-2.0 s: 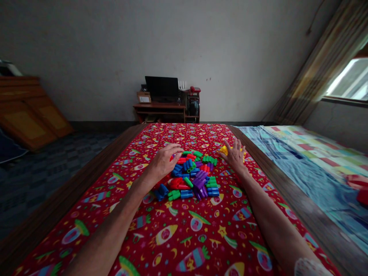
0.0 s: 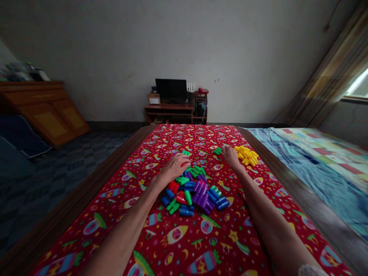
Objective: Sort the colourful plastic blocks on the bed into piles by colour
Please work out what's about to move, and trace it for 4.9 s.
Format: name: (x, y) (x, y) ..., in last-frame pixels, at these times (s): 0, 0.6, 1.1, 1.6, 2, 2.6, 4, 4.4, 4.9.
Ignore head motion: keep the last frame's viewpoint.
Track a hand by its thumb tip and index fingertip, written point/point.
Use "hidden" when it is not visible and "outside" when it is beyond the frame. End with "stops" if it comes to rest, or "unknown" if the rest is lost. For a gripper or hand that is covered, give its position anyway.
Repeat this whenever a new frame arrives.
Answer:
green plastic block: hidden (204, 156) (199, 163) (214, 148) (211, 147) (211, 147) (211, 147) (211, 147) hidden
left hand: (188, 164)/(190, 164) (187, 168)/(188, 160) (194, 161)/(192, 156) (181, 161)/(182, 157) (177, 160)/(179, 159) (176, 158)/(178, 163) (184, 162)/(188, 159) (180, 161)/(183, 160) (178, 160)/(182, 159)
right hand: (222, 147)/(221, 153) (206, 156)/(205, 157) (194, 160)/(194, 164) (216, 149)/(215, 153) (203, 161)/(202, 163) (216, 152)/(217, 152) (191, 157)/(190, 159) (209, 158)/(206, 159) (205, 150)/(205, 151)

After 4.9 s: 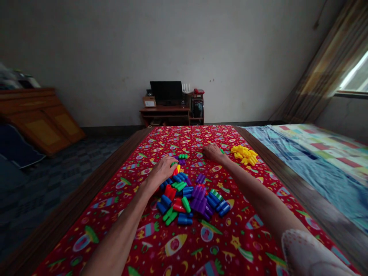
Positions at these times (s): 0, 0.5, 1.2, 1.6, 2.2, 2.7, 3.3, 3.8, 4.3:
green plastic block: (183, 156) (183, 156) (202, 150) (209, 150) hidden hidden hidden hidden hidden
green plastic block: hidden hidden hidden hidden hidden (176, 156) (212, 146) (211, 151) hidden
green plastic block: (179, 186) (179, 186) (179, 186) (179, 186) (179, 186) (179, 186) (179, 186) (184, 187) (191, 162)
left hand: (175, 164)/(179, 162) (170, 164)/(174, 162) (173, 164)/(173, 162) (177, 166)/(173, 165) (183, 170)/(185, 164) (176, 160)/(176, 155) (182, 167)/(184, 162) (182, 191)/(179, 187) (188, 164)/(187, 163)
right hand: (203, 152)/(203, 152) (212, 154)/(212, 148) (202, 152)/(198, 150) (208, 152)/(206, 149) (192, 170)/(189, 170) (195, 164)/(195, 163) (213, 146)/(212, 151) (223, 150)/(221, 149) (192, 161)/(189, 162)

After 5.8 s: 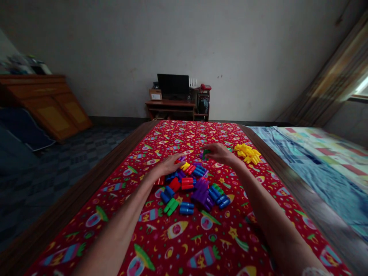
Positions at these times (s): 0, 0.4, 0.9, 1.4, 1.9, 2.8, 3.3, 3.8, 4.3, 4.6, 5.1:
green plastic block: (206, 153) (216, 148) hidden hidden hidden hidden hidden hidden hidden hidden hidden
green plastic block: (171, 206) hidden hidden hidden (176, 174) (191, 156) (222, 148) hidden hidden hidden hidden
bunch of mixed-colour blocks: (190, 187) (188, 182) (181, 171) (184, 170) (187, 166) stops
left hand: (184, 161)/(186, 156) (218, 199)/(224, 184) (208, 187)/(213, 179) (179, 193)/(189, 186) (183, 177)/(181, 172) (184, 161)/(184, 160) (164, 158)/(166, 154) (155, 155)/(159, 151) (157, 156)/(162, 153) (158, 157)/(162, 153) (160, 157)/(163, 154)
right hand: (207, 155)/(201, 150) (222, 146)/(216, 143) (215, 150)/(213, 154) (200, 176)/(200, 170) (226, 147)/(226, 152) (195, 159)/(191, 157) (226, 146)/(225, 148) (227, 143)/(223, 146) (219, 147)/(219, 143) (230, 142)/(228, 138) (235, 154)/(242, 145)

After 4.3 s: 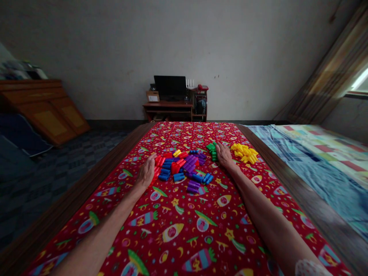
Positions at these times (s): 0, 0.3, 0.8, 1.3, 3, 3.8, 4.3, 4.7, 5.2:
purple plastic block: (190, 163) (190, 163) (190, 163) (190, 163) (185, 173) (246, 165) (249, 168) hidden hidden
purple plastic block: (193, 187) (193, 187) (193, 187) (193, 187) (193, 187) (192, 189) (193, 171) (236, 168) (249, 168)
left hand: (153, 159)/(158, 156) (153, 159)/(158, 155) (156, 160)/(159, 156) (156, 160)/(160, 156) (189, 174)/(186, 168) (195, 198)/(196, 189) (190, 173)/(187, 170) (187, 178)/(192, 175) (189, 176)/(191, 175)
right hand: (216, 147)/(216, 144) (226, 142)/(225, 139) (233, 154)/(239, 144) (222, 150)/(222, 144) unknown

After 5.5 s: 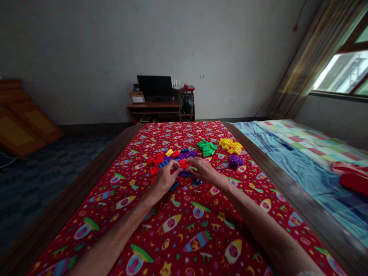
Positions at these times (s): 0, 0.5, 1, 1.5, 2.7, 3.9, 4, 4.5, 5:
purple plastic block: (195, 161) (195, 161) (195, 161) (192, 160) (239, 156) hidden hidden hidden hidden
purple plastic block: hidden hidden hidden hidden hidden hidden hidden (177, 159) (184, 156)
left hand: (183, 167)/(180, 169) (180, 164)/(178, 167) (151, 160)/(153, 157) (143, 162)/(146, 158) (144, 164)/(148, 159) (166, 159)/(166, 161) (168, 161)/(166, 161) (174, 163)/(176, 158) (170, 157)/(169, 153)
right hand: (186, 171)/(182, 169) (186, 172)/(183, 171) (244, 158)/(244, 159) (193, 158)/(195, 160) (240, 156)/(238, 156) (188, 159)/(185, 161) (189, 159)/(185, 162) (179, 161)/(177, 160) (190, 151)/(189, 156)

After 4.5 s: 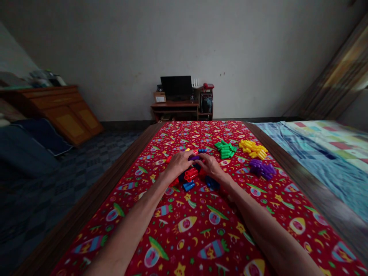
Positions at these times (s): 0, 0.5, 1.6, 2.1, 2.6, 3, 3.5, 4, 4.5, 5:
purple plastic block: (194, 158) (202, 156) (204, 156) (231, 142) (263, 164) hidden hidden hidden hidden hidden
purple plastic block: hidden hidden hidden hidden (201, 158) (206, 158) (268, 161) (254, 177) stops
purple plastic block: hidden hidden hidden hidden hidden hidden hidden (186, 152) (206, 151) (252, 147)
left hand: (191, 162)/(194, 157) (187, 156)/(187, 152) (208, 163)/(203, 147) (204, 164)/(199, 167) (204, 162)/(205, 156) (212, 164)/(207, 155) (184, 152)/(187, 149) (187, 154)/(191, 150) (207, 156)/(206, 140) (201, 154)/(203, 148)
right hand: (197, 160)/(194, 159) (208, 151)/(207, 156) (209, 156)/(212, 162) (230, 143)/(230, 149) (263, 152)/(268, 158) (212, 159)/(209, 161) (264, 158)/(269, 159) (263, 139)/(261, 145) (212, 152)/(209, 152) (253, 145)/(253, 149)

